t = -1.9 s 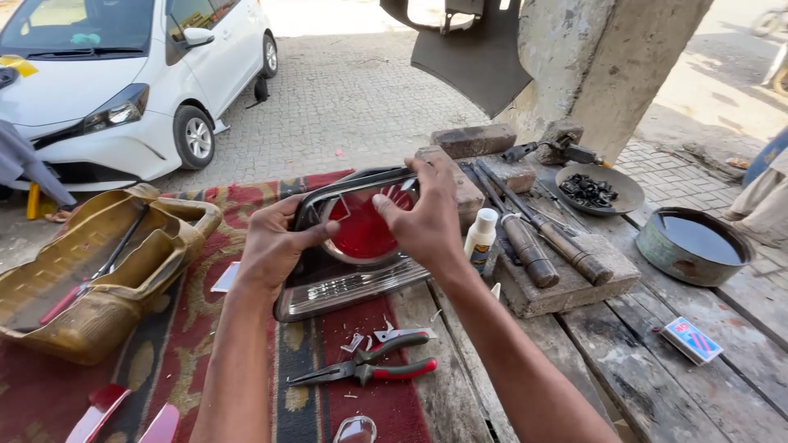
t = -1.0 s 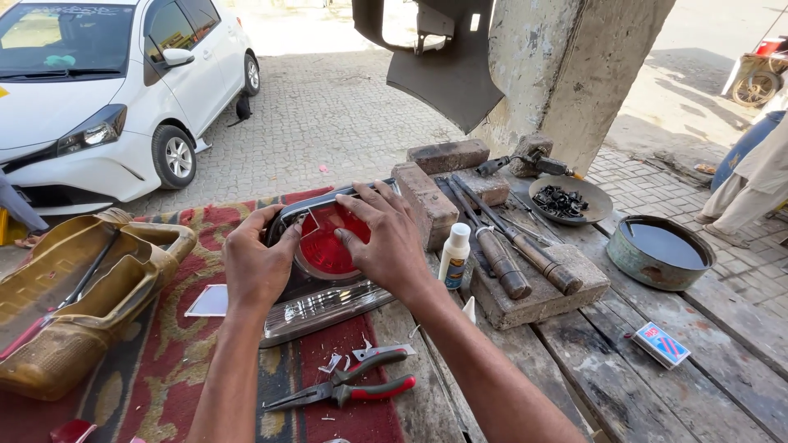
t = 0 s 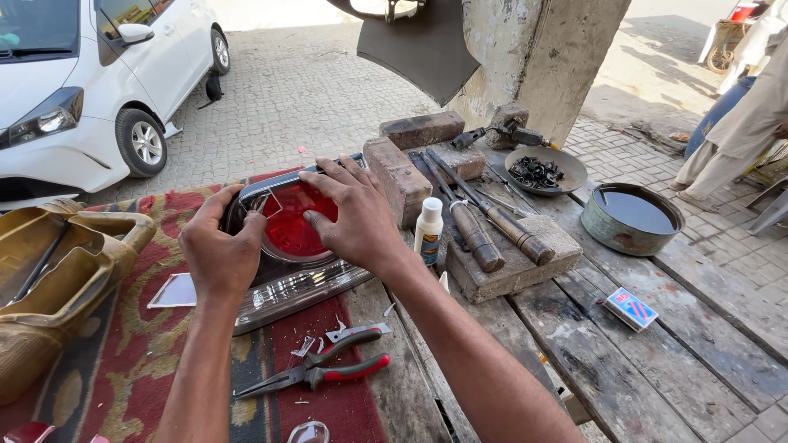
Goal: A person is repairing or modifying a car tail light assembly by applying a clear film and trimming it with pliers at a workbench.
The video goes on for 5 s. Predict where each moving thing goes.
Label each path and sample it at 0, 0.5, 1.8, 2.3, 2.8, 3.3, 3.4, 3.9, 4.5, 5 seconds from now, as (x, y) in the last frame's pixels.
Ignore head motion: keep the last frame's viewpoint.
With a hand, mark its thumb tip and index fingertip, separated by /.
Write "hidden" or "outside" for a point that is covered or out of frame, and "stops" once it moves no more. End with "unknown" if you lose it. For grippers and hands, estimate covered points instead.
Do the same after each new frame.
car tail light assembly: (302, 244) (298, 244) (292, 245) (294, 245) (297, 244) (294, 243) (294, 243) (286, 243) (280, 248) (281, 250)
clear rectangular plastic sheet: (176, 290) (176, 290) (176, 290) (176, 290) (176, 290) (176, 290) (176, 290) (176, 290) (176, 290) (192, 284)
left hand: (251, 212)/(242, 186) (248, 213)/(241, 179) (272, 220)/(250, 182) (269, 222)/(242, 193) (265, 214)/(264, 217) (241, 199)/(246, 201) (239, 195)/(242, 190) (244, 204)/(240, 180) (229, 194)/(235, 181) (199, 299)/(183, 279)
right hand: (306, 216)/(299, 175) (306, 216)/(299, 175) (310, 215)/(301, 176) (310, 216)/(302, 176) (311, 216)/(304, 176) (311, 216)/(304, 176) (310, 214)/(303, 175) (307, 213)/(301, 177) (281, 245)/(279, 240) (284, 282)/(281, 277)

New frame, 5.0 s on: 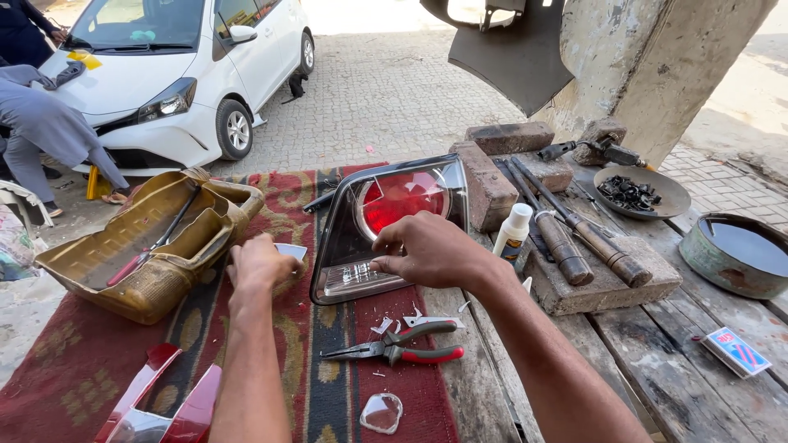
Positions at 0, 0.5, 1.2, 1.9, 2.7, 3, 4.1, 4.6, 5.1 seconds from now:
clear rectangular plastic sheet: (288, 255) (273, 186) (404, 191) (409, 184) (406, 169) (396, 172) (391, 181) stops
left hand: (291, 270)/(278, 250) (262, 176)/(265, 173) (395, 192)/(374, 148) (377, 171)/(374, 160) (356, 199)/(350, 176) (358, 194)/(354, 180) (384, 213)/(363, 153) stops
right hand: (380, 263)/(375, 258) (381, 230)/(374, 226) (403, 175)/(402, 153) (395, 201)/(409, 132) (421, 170)/(428, 131) (408, 173)/(420, 134) (413, 166)/(410, 138) (400, 185)/(405, 139) (403, 200)/(406, 140)

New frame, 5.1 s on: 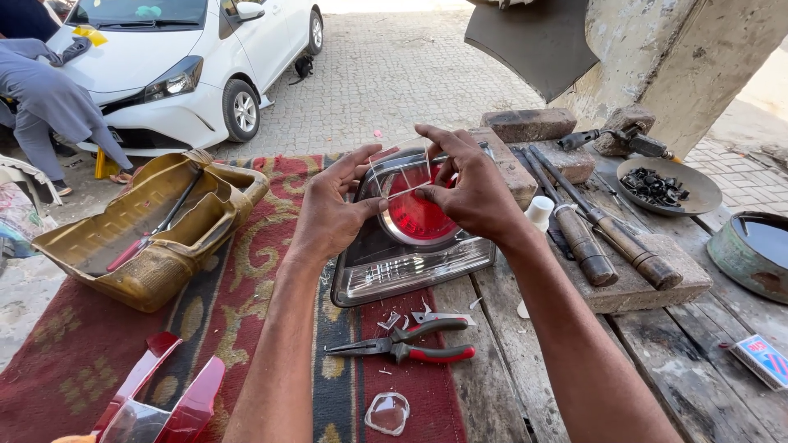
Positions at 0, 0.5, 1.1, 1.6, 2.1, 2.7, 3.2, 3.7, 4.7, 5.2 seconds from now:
clear rectangular plastic sheet: (400, 175) (406, 182) (381, 161) (364, 149) (347, 143) (304, 135) (301, 140) (303, 146) (311, 178) (342, 188)
red and black needle-nose pliers: (398, 345) (398, 345) (399, 345) (412, 296) (448, 157) (417, 181) (402, 196) (407, 188) (414, 224) (422, 230)
left hand: (395, 203)/(380, 136) (370, 194)/(374, 144) (390, 159)/(367, 154) (372, 148)/(346, 143) (349, 147)/(330, 128) (320, 141)/(295, 121) (312, 146)/(292, 129) (316, 153)/(295, 130) (323, 188)/(295, 153) (354, 194)/(327, 162)
right hand: (415, 190)/(421, 125) (423, 200)/(417, 129) (393, 359)/(400, 316) (436, 315)/(418, 301) (431, 183)/(434, 136) (409, 191)/(386, 144) (377, 205)/(370, 157) (385, 204)/(382, 163) (387, 242)/(390, 209) (405, 240)/(408, 194)

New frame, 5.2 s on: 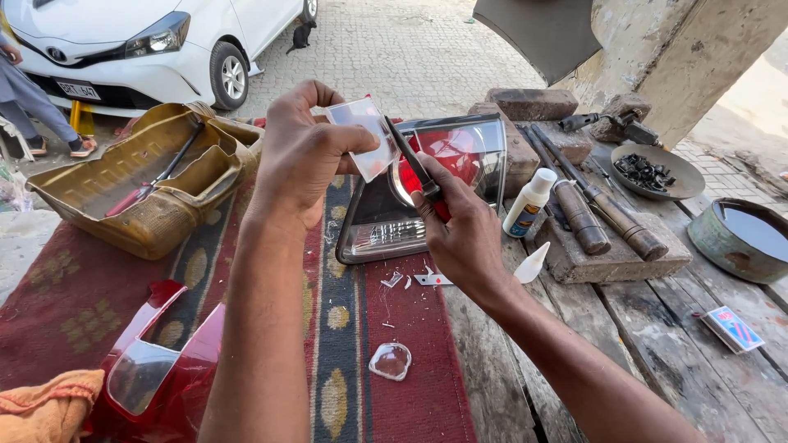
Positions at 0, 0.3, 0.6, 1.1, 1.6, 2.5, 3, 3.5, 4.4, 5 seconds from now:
car tail light assembly: (412, 192) (412, 192) (412, 192) (412, 192) (412, 192) (425, 162) (430, 149) (428, 152) (384, 154) (387, 154)
clear rectangular plastic sheet: (363, 138) (370, 135) (362, 131) (345, 139) (296, 172) (335, 162) (350, 160) (360, 156) (303, 177) (385, 133)
red and black needle-nose pliers: (431, 191) (433, 192) (432, 189) (425, 198) (391, 228) (387, 238) (431, 194) (423, 185) (431, 186) (449, 170)
left hand: (375, 144)/(349, 110) (382, 149)/(355, 110) (384, 143)/(346, 111) (360, 156)/(324, 121) (308, 182)/(319, 141) (338, 140)/(328, 149) (358, 142)/(346, 146) (375, 142)/(352, 138) (312, 174)/(309, 173) (394, 125)/(390, 123)
right hand: (416, 198)/(421, 153) (420, 198)/(430, 153) (431, 202)/(430, 151) (423, 221)/(417, 159) (382, 246)/(375, 203) (390, 257)/(381, 239) (421, 215)/(416, 190) (415, 199)/(414, 164) (418, 194)/(421, 171) (439, 185)/(440, 154)

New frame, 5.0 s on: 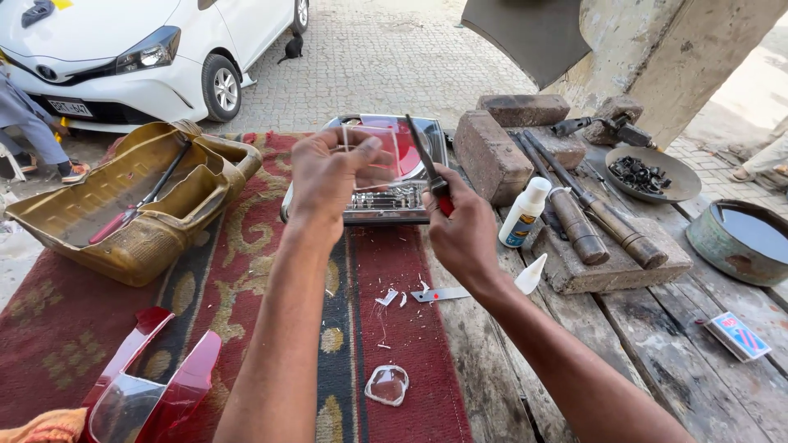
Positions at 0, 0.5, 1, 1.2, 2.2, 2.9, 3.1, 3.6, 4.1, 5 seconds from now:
clear rectangular plastic sheet: (371, 153) (373, 152) (368, 152) (369, 151) (356, 147) (355, 146) (347, 142) stops
red and black needle-nose pliers: (438, 186) (431, 196) (427, 200) (429, 200) (423, 202) (427, 197) (427, 199) (424, 205) stops
left hand: (379, 144)/(375, 142) (390, 137)/(374, 128) (386, 139)/(367, 129) (385, 136)/(364, 127) (359, 135)/(344, 124) (368, 131)/(348, 126) (362, 123)/(342, 118) (367, 124)/(347, 114) (367, 128)/(347, 115) (366, 134)/(343, 115)
right hand: (429, 201)/(429, 170) (430, 202)/(427, 165) (424, 210)/(418, 168) (410, 205)/(419, 170) (399, 216)/(397, 182) (409, 205)/(413, 174) (412, 205)/(415, 168) (415, 207)/(416, 168) (399, 216)/(404, 196) (407, 210)/(420, 176)

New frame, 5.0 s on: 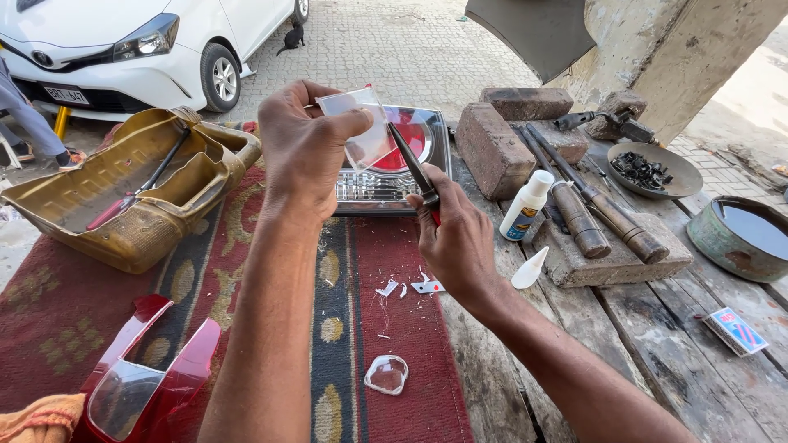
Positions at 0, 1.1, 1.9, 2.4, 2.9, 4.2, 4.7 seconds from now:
clear rectangular plastic sheet: (357, 128) (357, 122) (369, 111) stops
red and black needle-nose pliers: (430, 197) (435, 192) (444, 179) (444, 180) (443, 180) (451, 168) (446, 172)
left hand: (373, 121)/(349, 101) (372, 105)/(350, 96) (380, 99)/(368, 83) (371, 111)/(352, 79) (374, 111)/(353, 79) (384, 95)/(368, 70) (394, 94)/(386, 83)
right hand: (412, 200)/(425, 166) (432, 198)/(432, 154) (421, 183)/(409, 165) (422, 193)/(413, 167) (416, 194)/(407, 157) (452, 186)/(450, 123) (439, 179)/(444, 130)

